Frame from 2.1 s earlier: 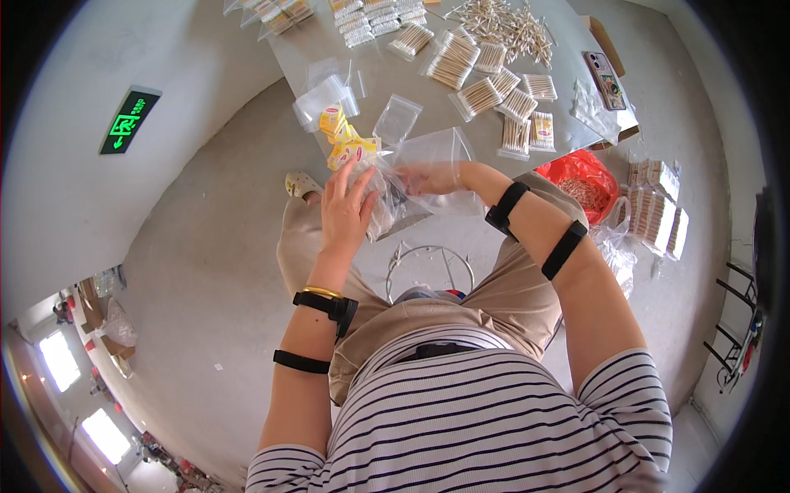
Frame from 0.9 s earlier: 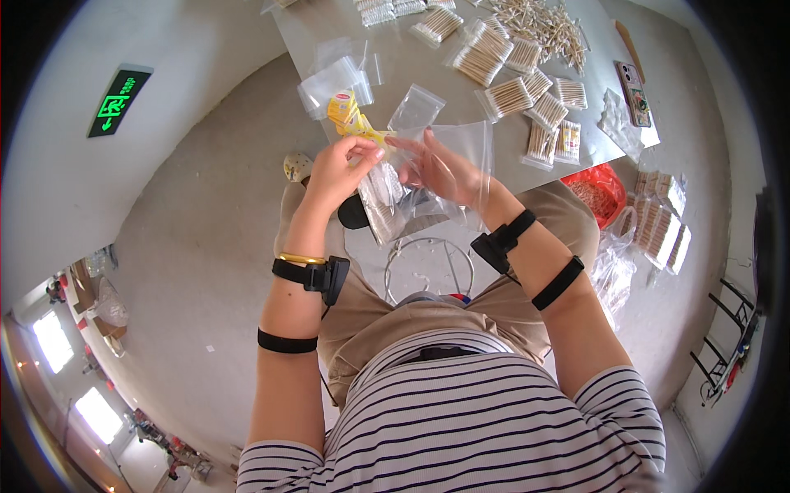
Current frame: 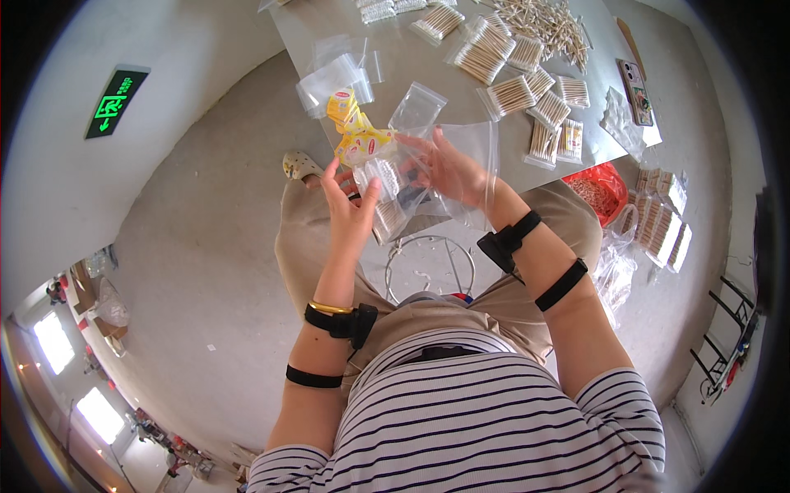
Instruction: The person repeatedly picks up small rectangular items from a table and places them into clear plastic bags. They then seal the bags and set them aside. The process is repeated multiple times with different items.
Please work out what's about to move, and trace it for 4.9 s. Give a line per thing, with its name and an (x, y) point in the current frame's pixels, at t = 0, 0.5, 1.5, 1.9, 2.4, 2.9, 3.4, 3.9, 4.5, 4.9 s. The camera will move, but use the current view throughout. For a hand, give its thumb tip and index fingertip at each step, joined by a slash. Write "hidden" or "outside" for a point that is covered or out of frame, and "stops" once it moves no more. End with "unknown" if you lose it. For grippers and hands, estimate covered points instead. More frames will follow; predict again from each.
large clear zip bag: (431, 177) (427, 174) (432, 175) (447, 172) (451, 173) (457, 169) (455, 169) (452, 171) (446, 176) (457, 170)
cotton swab packets: (380, 191) (380, 188) (387, 193) (402, 192) (403, 193) (410, 188) stops
yellow-label cotton swab packets: hidden hidden outside outside outside outside outside outside (441, 74) (506, 88)
left hand: (376, 179)/(337, 161) (391, 187)/(341, 157) (397, 188)/(391, 151) (411, 188)/(400, 147) (414, 187)/(404, 147) (420, 195)/(409, 154) (419, 195)/(408, 154) (421, 194)/(411, 154) (418, 186)/(406, 147) (416, 185)/(405, 144)
right hand: (437, 124)/(394, 139) (428, 129)/(401, 146) (433, 131)/(397, 145) (460, 153)/(442, 178) outside outside outside outside (444, 89)/(448, 63) (503, 94)/(506, 84)

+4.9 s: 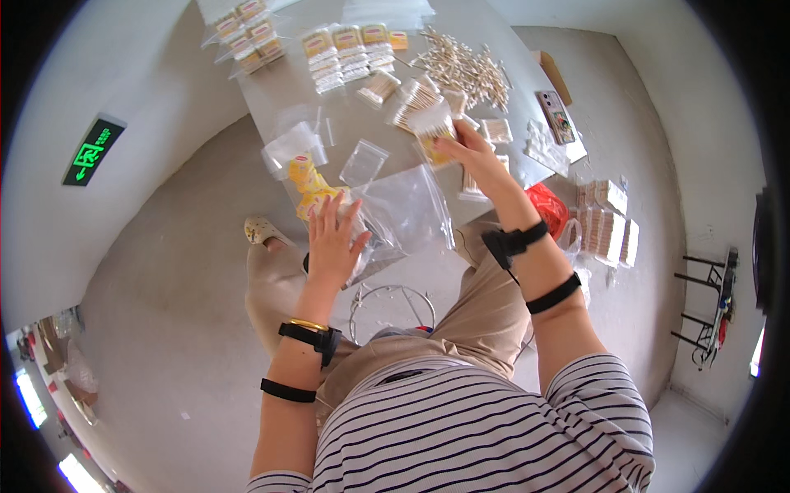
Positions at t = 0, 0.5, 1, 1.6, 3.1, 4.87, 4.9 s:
large clear zip bag: (402, 214) (392, 213) (384, 218) (391, 232) (382, 240) (393, 234) (393, 235)
cotton swab packets: (360, 234) (353, 237) (353, 241) (346, 235) (324, 252) (341, 244) (341, 245)
yellow-label cotton swab packets: (434, 137) (449, 217) (404, 222) (373, 244) (343, 249) (357, 243) (357, 243)
left hand: (369, 231)/(357, 197) (363, 230)/(351, 197) (363, 233)/(355, 200) (366, 243)/(355, 206) (334, 262)/(319, 251) (347, 237)/(331, 208) (346, 236)/(333, 206)
right hand: (435, 143)/(438, 134) (438, 215)/(435, 210) (400, 226)/(395, 215) (375, 256)/(366, 239) (367, 273)/(348, 259) (373, 253)/(359, 236) (373, 252)/(359, 238)

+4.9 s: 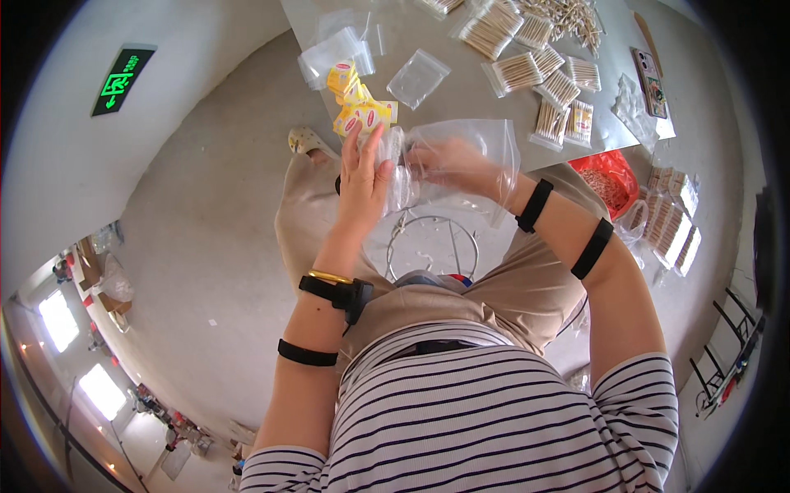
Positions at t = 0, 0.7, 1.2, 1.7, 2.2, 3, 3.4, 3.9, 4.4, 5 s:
left hand: (388, 159)/(376, 124) (398, 158)/(373, 119) (414, 170)/(392, 127) (418, 173)/(396, 125) (386, 156)/(355, 117) (386, 167)/(365, 140) (379, 164)/(363, 140) (386, 168)/(345, 134) (400, 174)/(382, 136) (409, 175)/(384, 132)
right hand: (420, 182)/(406, 163) (417, 195)/(409, 167) (430, 197)/(413, 182) (422, 176)/(407, 142) (429, 187)/(408, 148) (423, 190)/(416, 166) (427, 188)/(412, 170) (431, 197)/(407, 178) (430, 191)/(408, 180) (423, 173)/(405, 150)

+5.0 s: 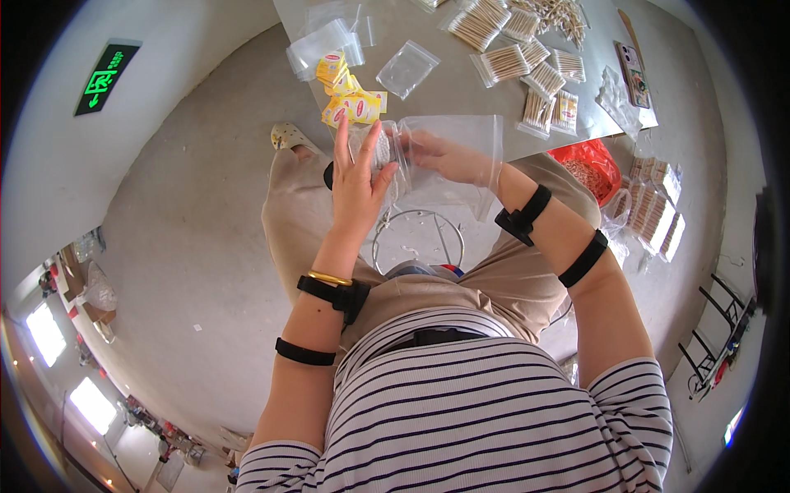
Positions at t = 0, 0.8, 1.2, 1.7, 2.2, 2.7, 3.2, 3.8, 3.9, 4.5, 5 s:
right hand: (412, 163)/(393, 141) (497, 148)/(478, 164) (451, 145)/(428, 151) (416, 181)/(396, 172) (414, 190)/(390, 174) (409, 185)/(394, 173) (408, 169)/(390, 160) (411, 179)/(394, 164) (415, 171)/(392, 160) (403, 171)/(391, 174) (404, 167)/(396, 180)

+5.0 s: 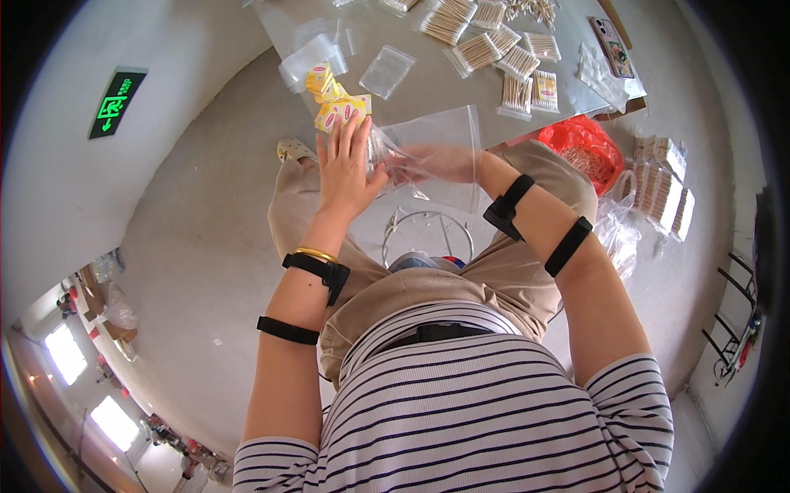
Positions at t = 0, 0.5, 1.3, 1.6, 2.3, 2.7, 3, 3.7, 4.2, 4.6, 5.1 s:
large clear zip bag: (418, 155) (420, 156) (426, 139) (450, 142) (442, 151) (443, 152) (445, 154) (438, 151) (435, 143) (418, 143) (417, 142)
yellow-label cotton swab packets: hidden hidden outside outside outside outside (356, 45) (435, 51) (506, 147) (449, 141) (407, 147)
left hand: (378, 165)/(368, 118) (372, 173)/(361, 126) (388, 153)/(369, 112) (411, 158)/(391, 113) (431, 175)/(402, 127) (432, 174)/(402, 126) (427, 170)/(399, 123) (409, 167)/(383, 122) (396, 162)/(373, 118) (397, 165)/(372, 119) (399, 172)/(370, 123)
right hand: (390, 163)/(387, 177) (447, 149)/(427, 155) (459, 113)/(463, 120) (499, 82)/(514, 87) outside outside (398, 62)/(414, 41) (444, 76)/(458, 58) (486, 147)/(502, 125) (433, 144)/(440, 127) (400, 154)/(396, 140)

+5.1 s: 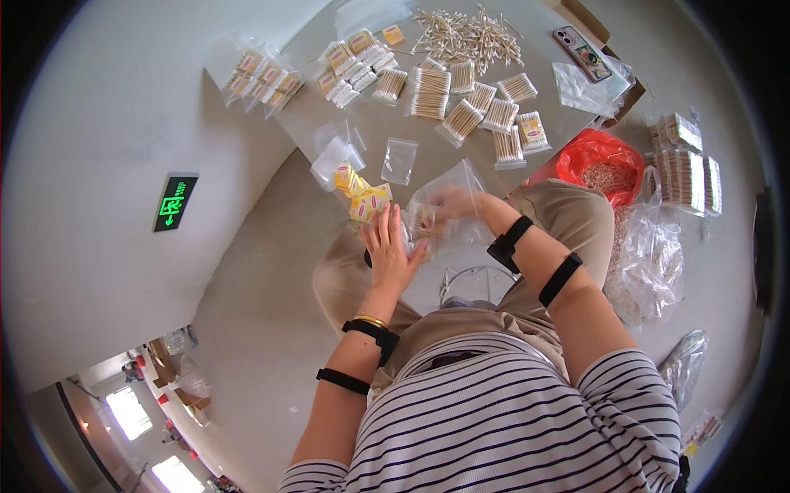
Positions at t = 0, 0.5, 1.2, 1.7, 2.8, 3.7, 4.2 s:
large clear zip bag: (437, 212) (434, 210) (443, 205) (443, 212) (449, 213) stops
yellow-label cotton swab packets: (426, 221) (420, 223) (422, 211) (404, 224) (413, 225) (406, 223) (397, 225)
left hand: (426, 242)/(393, 206) (427, 250)/(393, 212) (444, 236)/(429, 196) (426, 231)/(401, 191) (431, 238)/(416, 193) (439, 240)/(419, 193) (443, 240)/(423, 194)
right hand: (426, 226)/(422, 212) (422, 231)/(408, 212) (423, 211)/(420, 203) (437, 232)/(421, 213) (445, 232)/(428, 224) (447, 239)/(437, 241) (400, 74)/(410, 67)

